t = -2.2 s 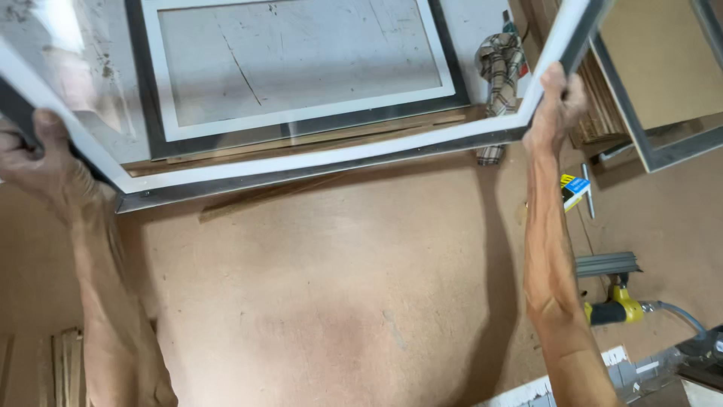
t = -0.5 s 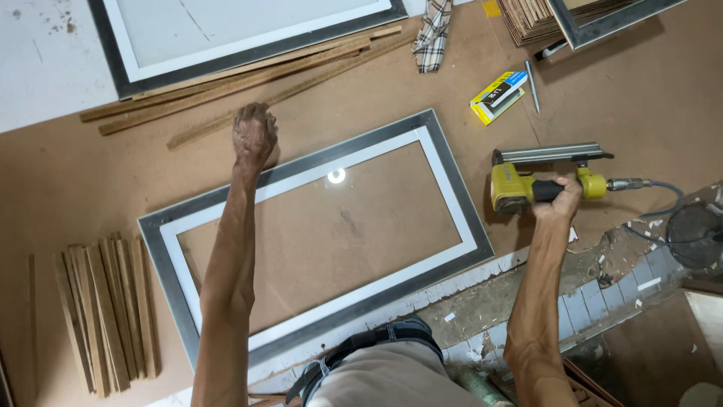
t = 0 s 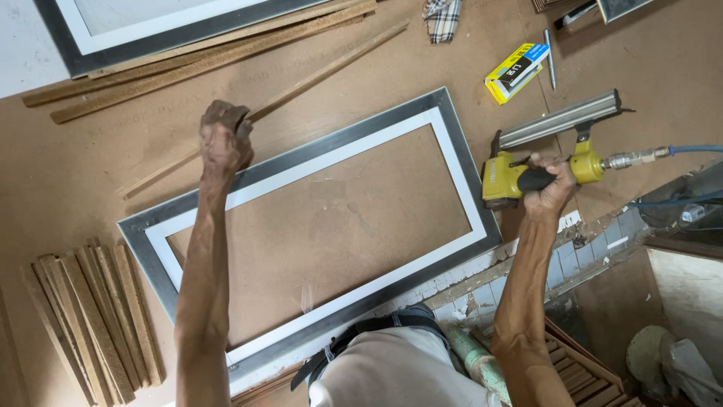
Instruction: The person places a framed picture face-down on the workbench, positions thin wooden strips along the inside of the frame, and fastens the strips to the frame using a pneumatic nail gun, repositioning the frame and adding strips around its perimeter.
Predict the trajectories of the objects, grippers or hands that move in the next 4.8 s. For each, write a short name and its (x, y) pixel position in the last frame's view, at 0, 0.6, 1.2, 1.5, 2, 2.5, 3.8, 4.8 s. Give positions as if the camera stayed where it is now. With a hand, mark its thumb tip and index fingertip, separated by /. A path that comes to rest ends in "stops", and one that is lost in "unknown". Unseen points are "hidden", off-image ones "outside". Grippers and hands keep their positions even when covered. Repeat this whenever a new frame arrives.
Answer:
yellow pneumatic nail gun: (537, 167) (534, 167) (534, 167) (494, 171) (458, 159) (459, 161) (380, 191) (293, 226)
long thin wooden strip: (265, 110) (289, 171) (290, 175) (288, 176) (272, 182) (274, 181) (272, 174) (272, 174)
left hand: (250, 123)/(249, 111) (272, 181)/(272, 171) (361, 151)/(358, 136) (364, 147)/(363, 141) (370, 145)/(371, 139) (369, 146)/(370, 141) (300, 167)/(300, 161) (241, 208)/(229, 189)
right hand: (553, 160)/(560, 162) (545, 154)/(551, 160) (541, 164)/(550, 165) (498, 174)/(503, 170) (457, 164)/(461, 160) (459, 169)/(465, 166) (376, 201)/(382, 197) (293, 235)/(295, 228)

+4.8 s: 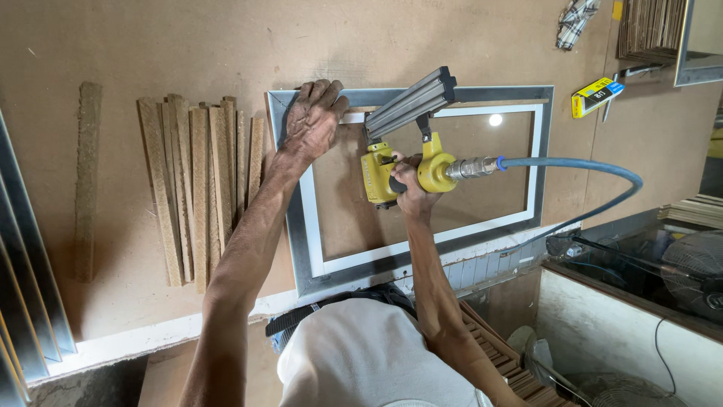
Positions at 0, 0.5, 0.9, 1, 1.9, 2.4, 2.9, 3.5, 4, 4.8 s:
yellow pneumatic nail gun: (409, 161) (422, 161) (450, 146) (445, 143) (438, 142) (383, 99) (367, 99) (375, 133) (371, 186) (424, 175)
short thin wooden strip: (255, 170) (255, 170) (250, 178) (248, 186) (300, 183) (295, 165) (296, 155) (294, 144) (542, 171) (542, 171)
left hand: (341, 126)/(339, 104) (322, 116)/(330, 100) (254, 200)/(243, 184) (243, 195)/(235, 179) (287, 176)/(275, 164) (298, 173)/(292, 171) (301, 173)/(297, 174) (305, 177)/(294, 173) (312, 215)/(302, 220) (302, 219)/(288, 212)
right hand: (403, 169)/(413, 163) (421, 168)/(428, 155) (447, 153)/(459, 139) (441, 148)/(455, 132) (431, 147)/(438, 143) (394, 116)/(401, 116) (378, 113)/(386, 111) (390, 148)/(393, 148) (384, 196)/(389, 196) (437, 188)/(440, 183)

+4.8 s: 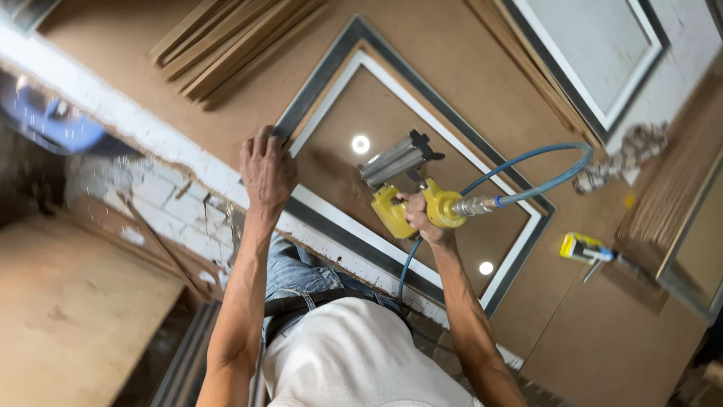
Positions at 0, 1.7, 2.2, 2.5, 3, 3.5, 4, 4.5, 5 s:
dark picture frame with white mat and glass: (398, 181) (422, 196) stops
yellow pneumatic nail gun: (411, 198) (515, 357) (516, 364) (519, 357) (522, 358) (520, 359) (516, 355) (514, 303) (510, 274)
long thin wooden strip: hidden (487, 45) (467, 74) (451, 107) (437, 162) (436, 160) (447, 163) (439, 162) (427, 157)
left hand: (287, 154)/(282, 137) (509, 263)/(511, 266) (470, 89)/(485, 84) (453, 119)/(463, 111) (436, 169)/(449, 166) (434, 169)/(443, 164) (440, 169)/(445, 164) (434, 173)/(441, 168) (431, 176)/(438, 173)
right hand: (414, 218)/(420, 214) (517, 354)/(524, 360) (518, 364)/(529, 370) (524, 359)/(535, 365) (526, 356)/(535, 361) (519, 358)/(532, 363) (518, 355)/(534, 362) (508, 309)/(522, 312) (503, 277)/(511, 278)

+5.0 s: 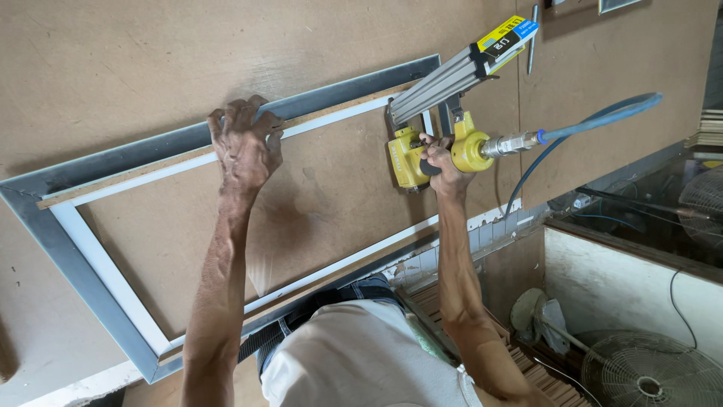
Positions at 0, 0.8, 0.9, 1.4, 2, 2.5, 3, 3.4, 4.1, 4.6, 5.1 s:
yellow pneumatic nail gun: (438, 142) (434, 142) (434, 142) (436, 146) (353, 166) (351, 168) (346, 166) (317, 175) (236, 207) (244, 212) (301, 176)
left hand: (276, 133)/(278, 124) (357, 106)/(361, 99) (357, 106)/(361, 99) (357, 108)/(360, 100) (256, 134)/(255, 121) (263, 132)/(262, 122) (185, 145)/(191, 130) (126, 163)/(120, 142) (170, 168)/(149, 149) (170, 170)/(155, 151) outside
right hand: (435, 151)/(442, 146) (430, 152)/(436, 153) (431, 150)/(437, 151) (432, 157)/(439, 160) (352, 178)/(357, 176) (350, 179)/(355, 176) (341, 175)/(349, 163) (313, 187)/(321, 171) (236, 222)/(238, 217) (244, 229)/(246, 226) (300, 184)/(308, 163)

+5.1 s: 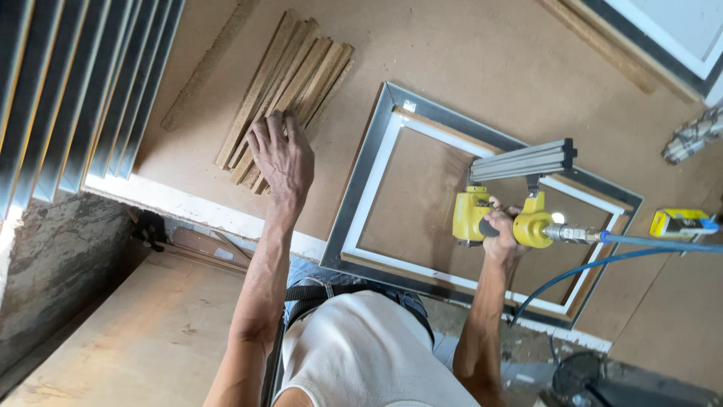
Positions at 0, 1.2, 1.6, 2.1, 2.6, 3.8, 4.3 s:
dark picture frame with white mat and glass: (477, 211) (477, 211) (477, 211) (477, 211) (477, 211) (464, 219) (454, 217)
yellow pneumatic nail gun: (504, 213) (486, 181) (460, 150) (461, 149) (449, 187) (472, 240) (649, 325)
long thin wooden strip: (514, 156) (514, 156) (514, 156) (514, 156) (514, 156) (514, 156) (500, 148)
short thin wooden strip: (296, 119) (368, 168) (373, 170) (372, 172) (374, 168) (369, 174) (336, 161)
left hand: (298, 119)/(294, 112) (368, 174)/(365, 168) (373, 177)/(368, 172) (372, 177)/(368, 171) (376, 182)/(366, 170) (353, 220)/(350, 214) (328, 189)/(317, 174)
right hand: (498, 216)/(518, 208) (476, 179)/(485, 179) (462, 156)/(470, 154) (467, 156)/(473, 156) (459, 189)/(465, 188) (478, 239)/(485, 237) (644, 314)/(639, 318)

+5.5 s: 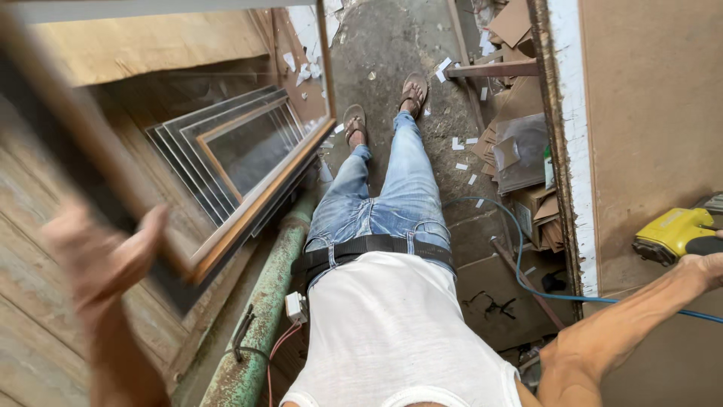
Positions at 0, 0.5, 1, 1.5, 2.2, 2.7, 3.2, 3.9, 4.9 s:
dark picture frame with white mat and glass: (181, 102) (249, 146) (253, 155) hidden hidden hidden hidden hidden hidden
yellow pneumatic nail gun: hidden hidden hidden (698, 264) (606, 277) (663, 281) (663, 281) (663, 281) (666, 274)
long thin wooden strip: (265, 198) (282, 180) (285, 189) hidden hidden hidden hidden hidden hidden
short thin wooden strip: (325, 57) (242, 98) (246, 122) hidden hidden hidden hidden hidden hidden
long thin wooden strip: (96, 158) (224, 150) (224, 177) hidden hidden hidden hidden hidden hidden
left hand: (153, 213)/(104, 215) (251, 160)/(232, 158) (249, 183)/(225, 188) (293, 36)/(276, 24) outside outside unknown

